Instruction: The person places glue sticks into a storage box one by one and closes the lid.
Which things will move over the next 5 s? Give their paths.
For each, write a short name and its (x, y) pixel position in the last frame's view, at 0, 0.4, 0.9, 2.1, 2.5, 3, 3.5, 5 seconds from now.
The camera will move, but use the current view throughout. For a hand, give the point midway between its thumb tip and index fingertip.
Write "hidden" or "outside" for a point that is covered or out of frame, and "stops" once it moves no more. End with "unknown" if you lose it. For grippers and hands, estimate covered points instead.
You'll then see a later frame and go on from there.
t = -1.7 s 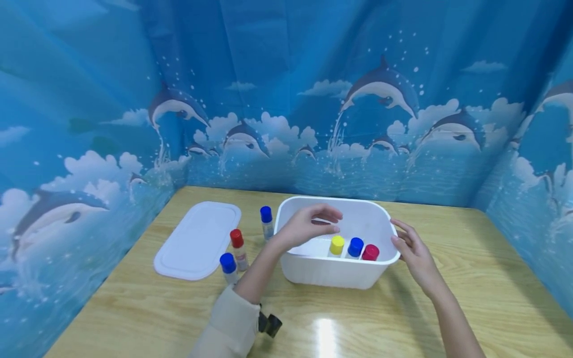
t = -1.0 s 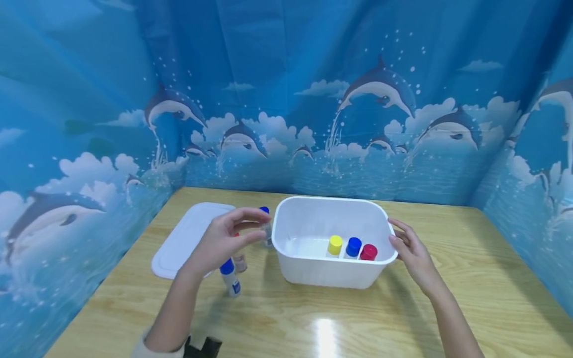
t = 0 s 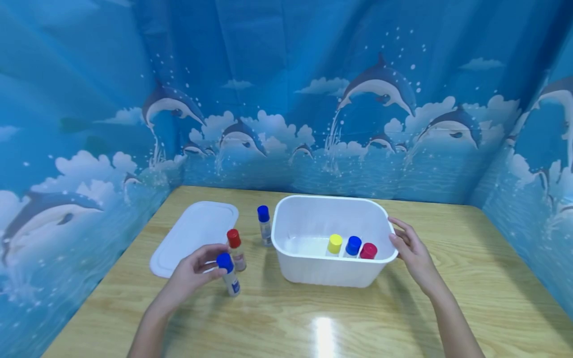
glue stick with blue cap: (228, 274) (228, 274) (231, 274) (252, 245) (260, 232) (278, 215) (298, 208) (316, 241)
left hand: (226, 257) (226, 262) (229, 260) (251, 225) (261, 211) (278, 194) (300, 188) (322, 230)

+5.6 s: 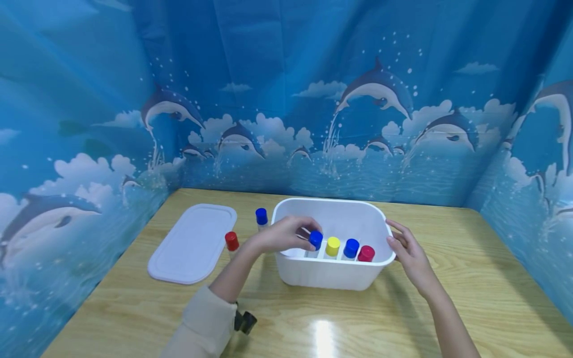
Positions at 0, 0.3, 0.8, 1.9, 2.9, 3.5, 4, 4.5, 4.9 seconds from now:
left hand: (319, 242) (317, 246) (317, 249) (317, 251) (237, 220) (232, 240) (233, 240) (234, 237) (236, 225)

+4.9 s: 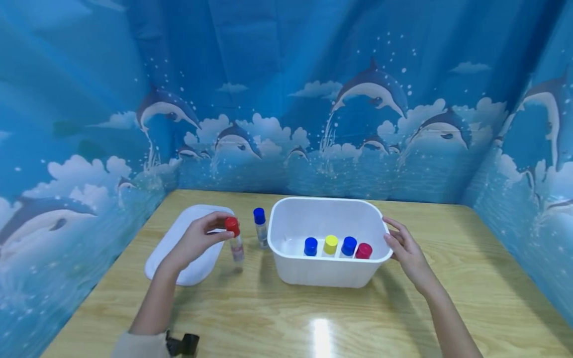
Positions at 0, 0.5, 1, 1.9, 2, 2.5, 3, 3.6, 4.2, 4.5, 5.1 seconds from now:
glue stick with red cap: (235, 240) (238, 227) (244, 211) (279, 202) (282, 207) (289, 234) (291, 244) (292, 248) stops
left hand: (234, 225) (237, 210) (243, 193) (280, 187) (283, 193) (292, 222) (296, 238) (296, 245) (297, 249) (296, 248) (294, 231)

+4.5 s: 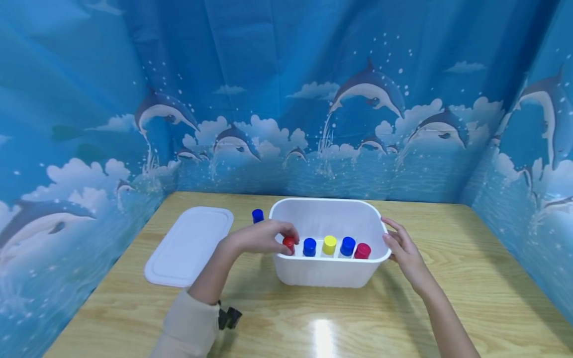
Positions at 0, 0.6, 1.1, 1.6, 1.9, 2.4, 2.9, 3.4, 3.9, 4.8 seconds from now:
glue stick with blue cap: (259, 219) (259, 219) (259, 219) (259, 230) (259, 229) (255, 215) (253, 194) (266, 185) (281, 196) (286, 224)
left hand: (295, 249) (293, 232) (258, 203) (259, 213) (259, 214) (256, 197) (254, 172) (267, 163) (283, 176) (289, 212)

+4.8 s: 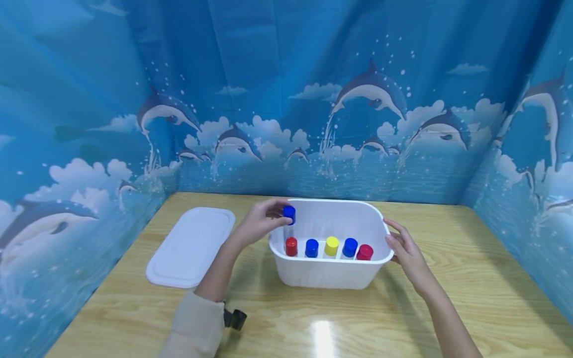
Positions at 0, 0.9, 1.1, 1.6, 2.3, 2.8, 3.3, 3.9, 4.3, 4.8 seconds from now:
glue stick with blue cap: (289, 225) (289, 233) (289, 233) (288, 233) stops
left hand: (291, 213) (292, 228) (292, 229) (292, 231) (289, 231) (289, 229) (291, 227) (256, 211) (193, 223) (154, 242)

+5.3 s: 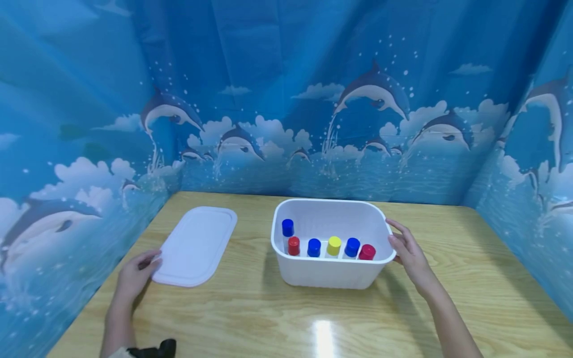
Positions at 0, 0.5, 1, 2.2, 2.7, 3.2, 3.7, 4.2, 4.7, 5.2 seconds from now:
white plastic box lid: (194, 246) (195, 246) (195, 246) (194, 245) (195, 241) (199, 227) (209, 210) (232, 200) (264, 201) (298, 206)
left hand: (158, 255) (159, 258) (157, 257) (156, 250) (157, 237) (158, 222) (162, 202) (187, 188) (219, 183) (254, 183)
right hand: (389, 228) (389, 228) (389, 228) (389, 228) (389, 229) (389, 229) (389, 229) (388, 229) (389, 218) (362, 186)

